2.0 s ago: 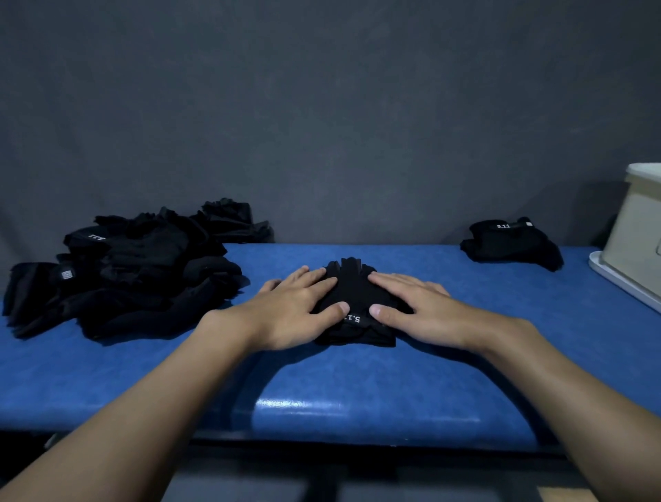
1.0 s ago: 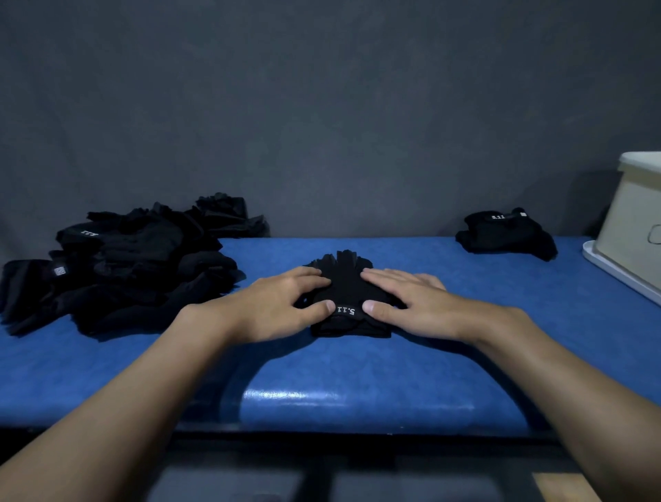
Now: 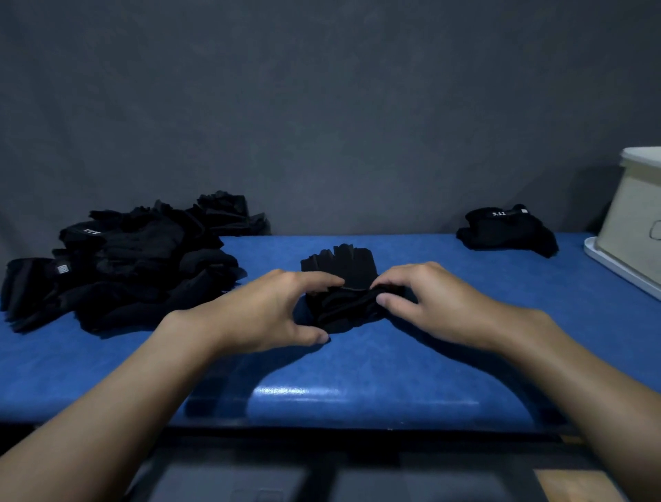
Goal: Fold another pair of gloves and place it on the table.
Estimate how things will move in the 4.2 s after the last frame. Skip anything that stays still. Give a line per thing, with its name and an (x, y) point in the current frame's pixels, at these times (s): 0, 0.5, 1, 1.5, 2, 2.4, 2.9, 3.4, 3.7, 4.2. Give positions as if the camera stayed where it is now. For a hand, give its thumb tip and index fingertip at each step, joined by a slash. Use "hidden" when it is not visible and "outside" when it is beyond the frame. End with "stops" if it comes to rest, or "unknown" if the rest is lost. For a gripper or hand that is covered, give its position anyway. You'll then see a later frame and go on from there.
pair of black fingerless gloves: (342, 289) (353, 286) (350, 286) (341, 282) (338, 283) (341, 286) (424, 277) (543, 258) (558, 252) (559, 247)
left hand: (331, 333)/(347, 275) (335, 287)/(340, 277) (325, 258)/(307, 283) (322, 256)/(315, 259) (320, 253)/(317, 249) (320, 299)/(323, 267) (394, 289)/(395, 257) (506, 270)/(499, 238) (521, 265)/(514, 231) (522, 263)/(512, 224)
right hand: (377, 295)/(367, 297) (369, 295)/(365, 256) (367, 264)/(367, 269) (356, 253)/(362, 248) (352, 289)/(349, 262) (354, 303)/(351, 258) (431, 296)/(422, 251) (531, 280)/(537, 231) (545, 266)/(552, 230) (540, 267)/(554, 224)

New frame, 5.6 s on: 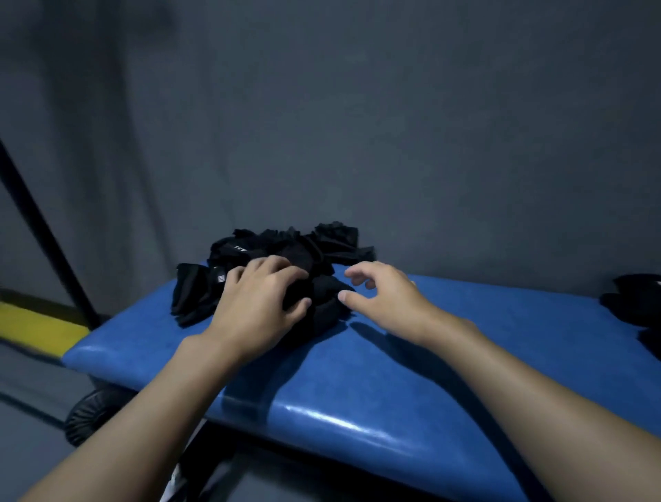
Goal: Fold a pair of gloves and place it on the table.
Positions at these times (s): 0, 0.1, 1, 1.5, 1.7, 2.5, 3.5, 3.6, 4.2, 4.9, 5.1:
black fingerless glove: (325, 300) (325, 300) (392, 294) (484, 298) (504, 300) (525, 322) (521, 345) (522, 344) (523, 340) (518, 335) (520, 336)
black fingerless glove: hidden hidden (320, 331) (438, 343) (438, 343) (438, 343) (438, 343) (438, 343) (410, 339) (415, 316) (410, 303)
left hand: (311, 295)/(308, 269) (308, 300)/(308, 270) (361, 288)/(353, 271) (451, 281)/(452, 281) (467, 267)/(472, 271) (484, 272)/(483, 289) (506, 350)/(489, 327) (514, 351)/(492, 327) (400, 310)/(404, 303) (393, 279)/(393, 271) (390, 265)/(384, 252)
right hand: (338, 290)/(341, 273) (331, 292)/(334, 276) (397, 262)/(391, 264) (488, 261)/(484, 270) (518, 262)/(514, 271) (543, 287)/(562, 251) (526, 378)/(509, 336) (526, 373)/(513, 333) (524, 377)/(498, 340) (510, 335)/(494, 312) (499, 339)/(485, 315)

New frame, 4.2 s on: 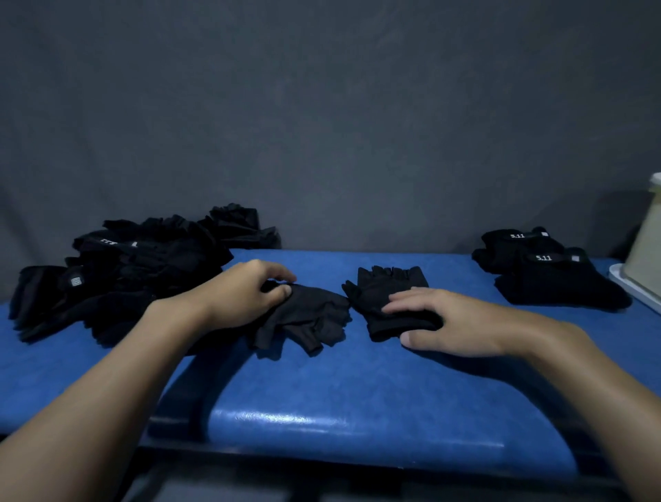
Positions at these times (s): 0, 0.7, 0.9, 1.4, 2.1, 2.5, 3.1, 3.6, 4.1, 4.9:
black fingerless glove: (390, 301) (383, 297) (381, 297) (380, 295) (431, 336) (431, 336) (431, 336) (431, 336) (431, 336) (412, 309)
black fingerless glove: (289, 316) (284, 293) (277, 279) (296, 291) (333, 313) (342, 281) (376, 279) (417, 261) (411, 262) (406, 292)
left hand: (288, 288)/(296, 280) (274, 258)/(275, 250) (269, 244)/(263, 231) (295, 255)/(300, 235) (312, 257)/(307, 219) (333, 256)/(300, 222) (348, 231)/(344, 226) (384, 259)/(379, 230) (376, 253)/(383, 245) (385, 290)/(386, 274)
right hand: (397, 334)/(378, 304) (384, 297)/(371, 278) (374, 303)/(363, 282) (367, 304)/(357, 277) (341, 274)/(330, 268) (355, 276)/(358, 256) (391, 260)/(398, 254) (430, 252)/(425, 218) (425, 271)/(428, 224) (408, 289)/(413, 269)

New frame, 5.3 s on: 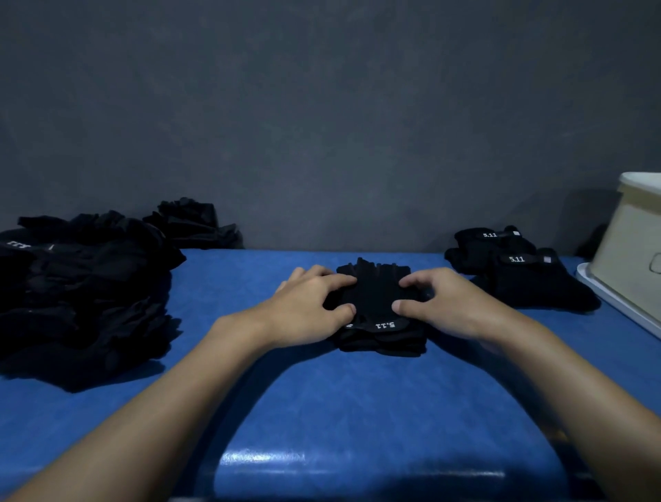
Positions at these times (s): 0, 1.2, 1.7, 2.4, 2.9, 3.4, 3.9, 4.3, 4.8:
black fingerless glove: (380, 321) (364, 317) (361, 321) (361, 318) (375, 319) stops
black fingerless glove: (376, 300) (363, 297) (358, 295) (359, 295) (374, 298) stops
left hand: (354, 302)/(356, 271) (311, 288)/(312, 298) (315, 276)/(311, 282) (309, 290)/(322, 282) (369, 306)/(360, 275) (364, 319)/(357, 279) (366, 325)/(361, 287) (359, 328)/(354, 290) (357, 329)/(358, 299)
right hand: (388, 304)/(395, 280) (351, 344)/(344, 308) (356, 314)/(357, 312) (350, 333)/(354, 318) (382, 305)/(382, 275) (383, 309)/(374, 284) (392, 347)/(376, 301) (390, 339)/(380, 302) (402, 355)/(376, 319)

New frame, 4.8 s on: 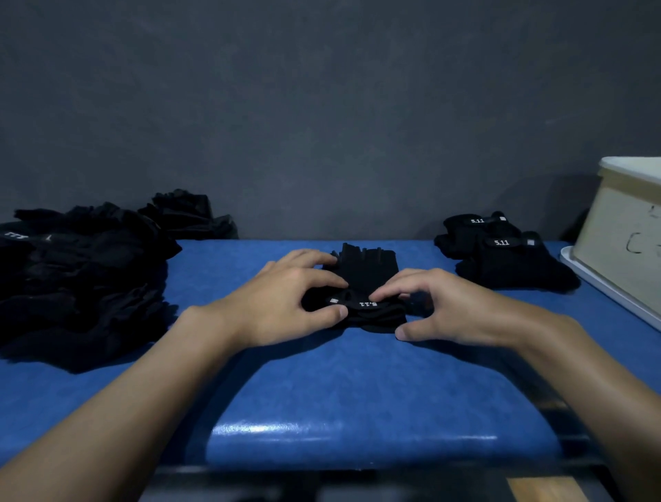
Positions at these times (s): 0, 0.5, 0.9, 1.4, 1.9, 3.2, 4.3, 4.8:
black fingerless glove: (366, 298) (363, 295) (367, 292) (368, 308) (367, 307) (366, 300) (372, 282) (370, 282)
left hand: (347, 309)/(349, 283) (338, 328)/(355, 281) (339, 309)/(357, 269) (343, 289)/(348, 280) (344, 301)/(349, 272) (346, 338)/(355, 295) (345, 261)/(338, 246) (339, 271)/(351, 252)
right hand: (391, 334)/(366, 300) (387, 307)/(367, 295) (393, 290)/(374, 285) (391, 293)/(383, 275) (387, 303)/(384, 269) (391, 314)/(375, 304) (389, 270)/(396, 240) (386, 272)/(388, 242)

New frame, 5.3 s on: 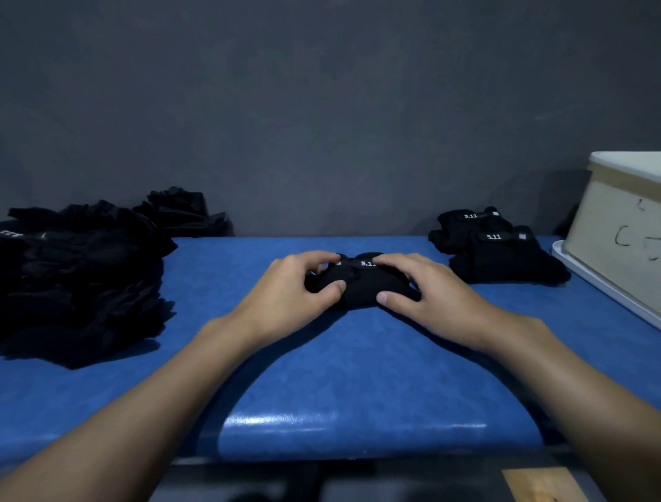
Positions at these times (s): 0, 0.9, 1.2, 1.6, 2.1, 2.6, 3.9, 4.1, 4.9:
black fingerless glove: (362, 282) (557, 316) (562, 307) (554, 304) (568, 300) (564, 296) hidden hidden hidden
black fingerless glove: (362, 277) (555, 311) (560, 302) (552, 299) (565, 295) (562, 291) hidden hidden hidden
black fingerless glove: hidden hidden hidden hidden hidden (57, 335) (57, 335) (57, 335) (70, 322)
left hand: (341, 281)/(344, 256) (530, 323)/(513, 290) (535, 311)/(517, 279) (524, 304)/(506, 274) (518, 289)/(500, 265) (306, 260)/(295, 247) (35, 291)/(44, 243) (34, 291)/(38, 243) (50, 297)/(67, 289)
right hand: (376, 295)/(370, 256) (569, 329)/(563, 281) (569, 314)/(568, 273) (557, 307)/(558, 268) (558, 290)/(565, 239) (361, 262)/(357, 226) (96, 278)/(82, 238) (87, 310)/(74, 277) (127, 241)/(121, 247)

